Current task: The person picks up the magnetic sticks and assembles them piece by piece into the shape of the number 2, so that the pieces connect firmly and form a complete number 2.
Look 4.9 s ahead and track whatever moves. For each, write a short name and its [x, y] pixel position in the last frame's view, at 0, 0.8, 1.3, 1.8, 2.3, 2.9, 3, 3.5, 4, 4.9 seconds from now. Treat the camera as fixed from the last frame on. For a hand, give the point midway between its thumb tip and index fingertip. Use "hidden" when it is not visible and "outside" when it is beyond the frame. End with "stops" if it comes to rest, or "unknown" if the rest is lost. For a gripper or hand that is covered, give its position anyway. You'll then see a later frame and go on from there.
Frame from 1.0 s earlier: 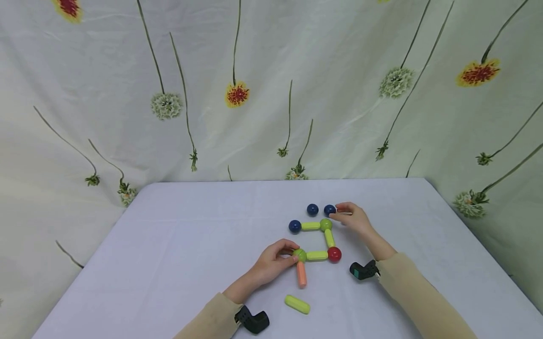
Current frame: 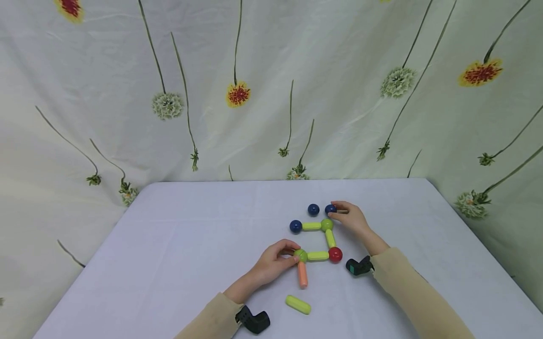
dark blue magnetic ball: [331, 211] [337, 211] [336, 220] [330, 236] [318, 252] [312, 265] [311, 268] [309, 275] [307, 281] [306, 291]
right hand: [320, 208] [327, 209] [325, 217] [318, 234] [308, 250] [301, 264] [300, 266] [298, 273] [296, 280] [295, 289]

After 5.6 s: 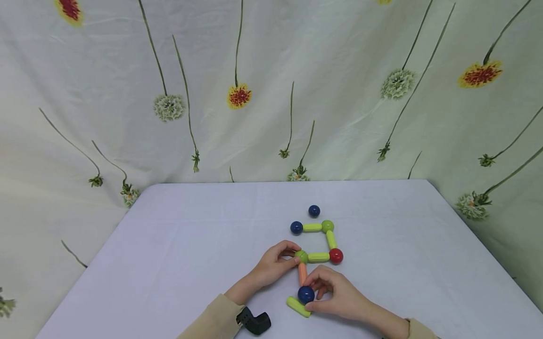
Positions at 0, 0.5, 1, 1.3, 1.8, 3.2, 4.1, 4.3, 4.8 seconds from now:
right hand: [294, 294] [293, 295] [292, 296] [292, 297] [293, 297] [292, 312] [291, 314] stops

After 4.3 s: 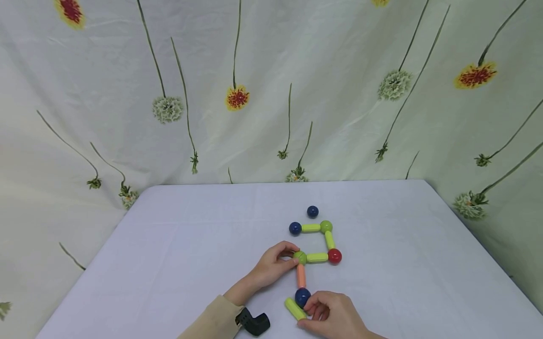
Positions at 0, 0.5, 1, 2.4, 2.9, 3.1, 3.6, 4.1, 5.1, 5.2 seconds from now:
lime green magnetic stick: [295, 311] [294, 311] [296, 314] [317, 311] [322, 304] [321, 302] [322, 299] [323, 297] stops
right hand: [290, 315] [289, 316] [290, 316] [314, 309] [318, 304] [318, 302] [318, 299] [319, 296] [320, 293] [320, 292]

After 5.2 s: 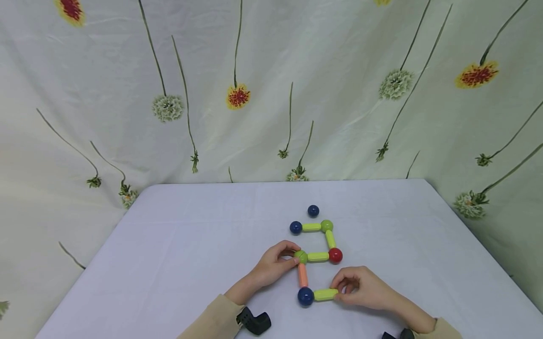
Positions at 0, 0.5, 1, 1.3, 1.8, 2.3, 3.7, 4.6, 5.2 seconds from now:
left hand: [290, 254] [290, 254] [290, 254] [290, 254] [290, 254] [288, 252] [293, 280] [298, 290] [297, 291]
right hand: [321, 291] [321, 291] [320, 285] [320, 269] [317, 231] [312, 216] [306, 210] stops

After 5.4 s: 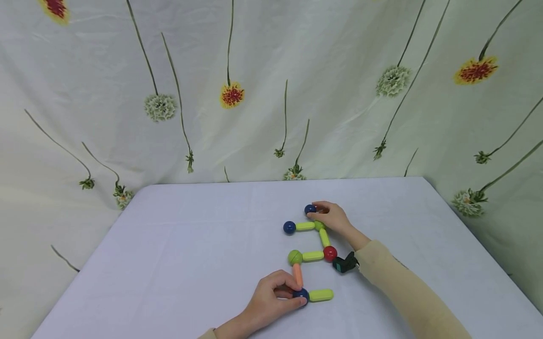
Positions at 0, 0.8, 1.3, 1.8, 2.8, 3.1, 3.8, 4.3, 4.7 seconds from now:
dark blue magnetic ball: [311, 211] [312, 211] [317, 211] [327, 214] [337, 243] [341, 253] [341, 278] [339, 283] [339, 285]
right hand: [300, 209] [302, 210] [306, 209] [317, 212] [325, 241] [329, 252] [328, 278] [327, 283] [326, 285]

